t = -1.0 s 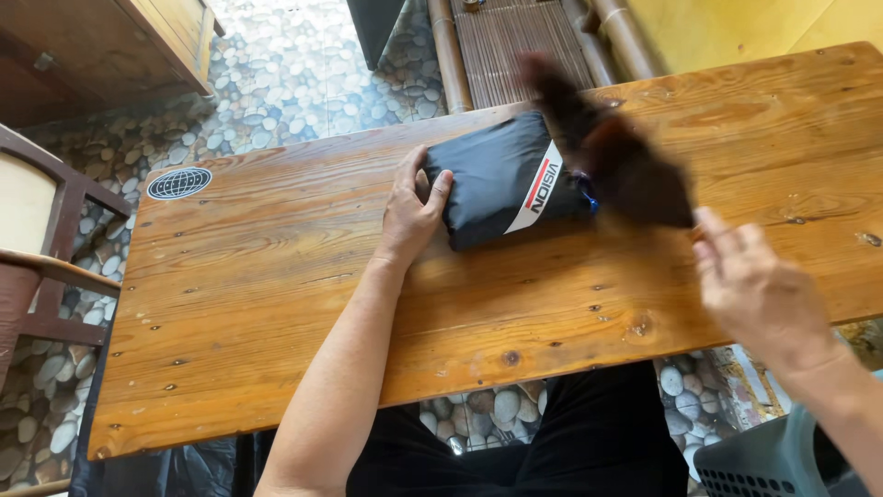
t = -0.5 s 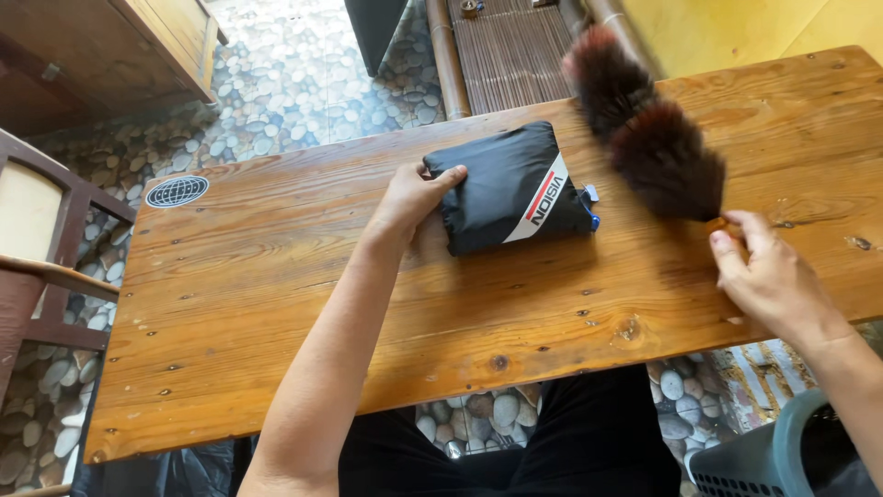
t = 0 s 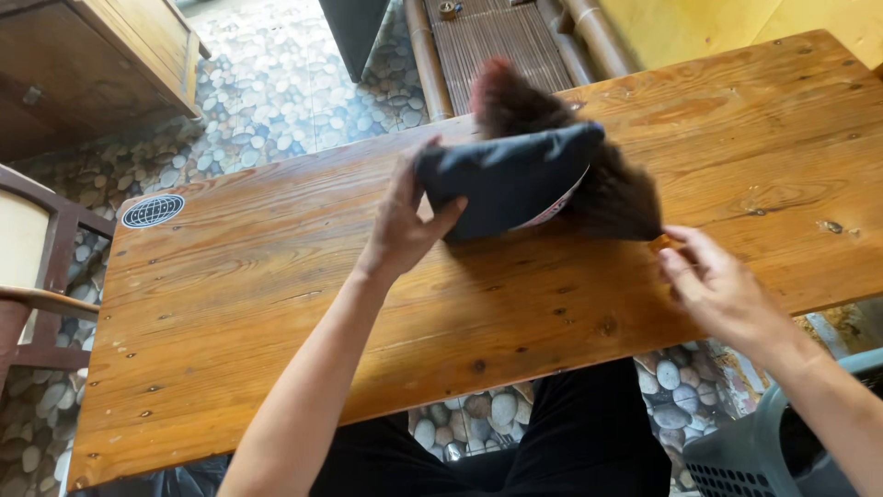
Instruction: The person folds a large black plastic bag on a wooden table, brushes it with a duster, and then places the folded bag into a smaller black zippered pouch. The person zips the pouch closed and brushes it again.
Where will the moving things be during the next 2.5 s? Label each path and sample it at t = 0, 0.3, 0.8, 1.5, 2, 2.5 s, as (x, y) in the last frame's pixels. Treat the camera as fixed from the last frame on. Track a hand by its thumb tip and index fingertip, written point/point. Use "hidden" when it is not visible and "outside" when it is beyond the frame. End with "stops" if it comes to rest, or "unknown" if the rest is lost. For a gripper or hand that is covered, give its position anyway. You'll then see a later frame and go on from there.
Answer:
black pouch with VISION label: (508, 179) (510, 238) (498, 236) (494, 196) (569, 233) (851, 306)
brown feather duster with orange handle: (607, 191) (609, 192) (607, 221) (794, 138) stops
left hand: (460, 202)/(441, 149) (455, 267)/(488, 270) (444, 271)/(480, 265) (443, 220)/(434, 191) (495, 211)/(494, 219) (730, 283)/(705, 290)
right hand: (665, 260)/(656, 230) (687, 313)/(669, 255) (721, 316)/(704, 256) (655, 219)/(681, 141) (625, 217)/(620, 210) outside

